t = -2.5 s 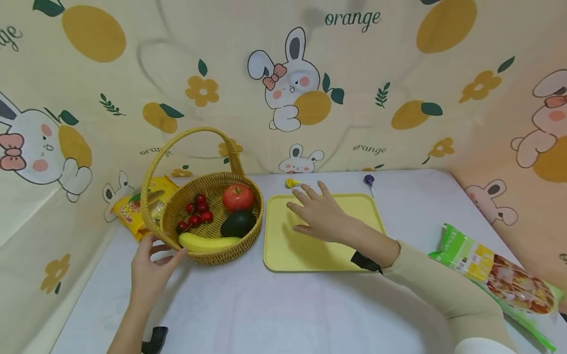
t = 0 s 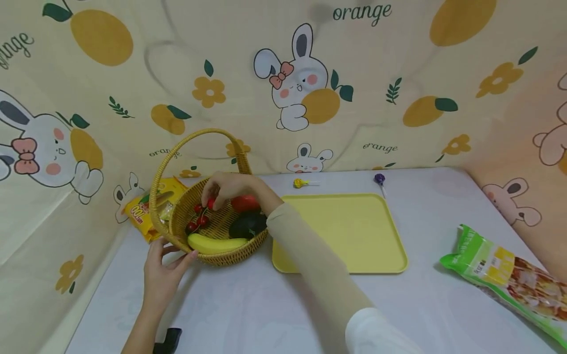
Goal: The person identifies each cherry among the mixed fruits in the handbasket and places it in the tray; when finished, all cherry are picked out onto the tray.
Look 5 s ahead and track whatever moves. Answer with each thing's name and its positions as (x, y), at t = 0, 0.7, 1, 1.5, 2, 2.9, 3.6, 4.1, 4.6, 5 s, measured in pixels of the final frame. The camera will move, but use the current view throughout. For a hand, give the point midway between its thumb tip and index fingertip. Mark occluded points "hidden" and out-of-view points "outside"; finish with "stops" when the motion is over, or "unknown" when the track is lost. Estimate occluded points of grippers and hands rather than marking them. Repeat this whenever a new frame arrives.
red cherry: (212, 204) (293, 188) (293, 197) (293, 201) stops
red cherry: (203, 222) (203, 222) (203, 222) (203, 222) (203, 222) (203, 222) (200, 227) (250, 180) (313, 199) (314, 203)
right hand: (215, 207) (295, 191) (296, 200) (296, 203) (231, 187) (191, 220) (202, 228) (250, 187) (313, 204) (316, 205)

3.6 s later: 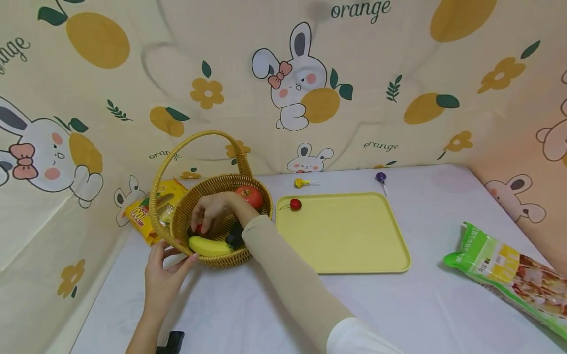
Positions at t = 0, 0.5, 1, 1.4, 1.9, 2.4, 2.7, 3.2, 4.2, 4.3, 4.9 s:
red cherry: (200, 229) (250, 181) (314, 199) (315, 203) stops
dark red cherry: (191, 232) (191, 232) (191, 232) (191, 232) (191, 232) (191, 232) (191, 232) (195, 231) (275, 185) (298, 186) (332, 199)
right hand: (202, 229) (250, 188) (313, 204) (317, 205) (296, 187) (194, 206) (188, 222) (196, 233) (276, 186) (298, 186) (332, 202)

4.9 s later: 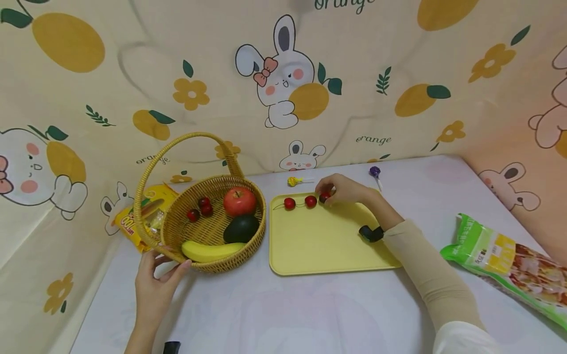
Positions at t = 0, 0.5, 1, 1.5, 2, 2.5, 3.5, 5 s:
red cherry: (204, 203) (204, 203) (204, 203) hidden hidden hidden (208, 233) (199, 194)
right hand: (326, 199) (322, 195) (246, 181) (180, 206) (193, 210) (202, 210) (197, 221) (201, 195)

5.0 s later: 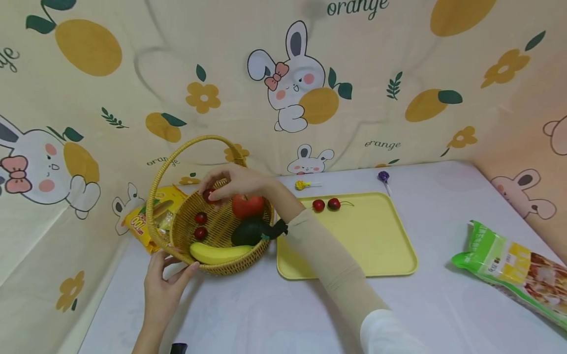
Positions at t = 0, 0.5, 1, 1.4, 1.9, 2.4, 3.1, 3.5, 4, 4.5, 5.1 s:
red cherry: (209, 196) (280, 202) (296, 226) stops
red cherry: (201, 218) (201, 218) (201, 218) (201, 218) (201, 218) (198, 219) (201, 222) (201, 203) (300, 201) (325, 216) (327, 220)
right hand: (211, 197) (280, 204) (300, 229) (283, 212) (197, 212) (199, 227) (205, 229) (202, 207) (299, 204) (326, 218) (327, 223)

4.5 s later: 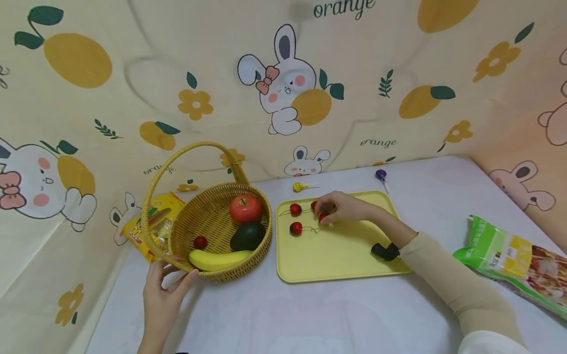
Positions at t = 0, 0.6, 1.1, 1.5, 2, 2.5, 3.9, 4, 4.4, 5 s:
red cherry: (322, 217) (325, 221) (325, 223) (327, 229) stops
red cherry: (200, 243) (200, 243) (200, 243) (200, 243) (200, 243) (200, 243) (234, 195) (254, 199) (323, 203) (346, 208)
right hand: (323, 220) (325, 225) (325, 224) (317, 210) (259, 209) (184, 222) (234, 198) (256, 198) (321, 206) (344, 214)

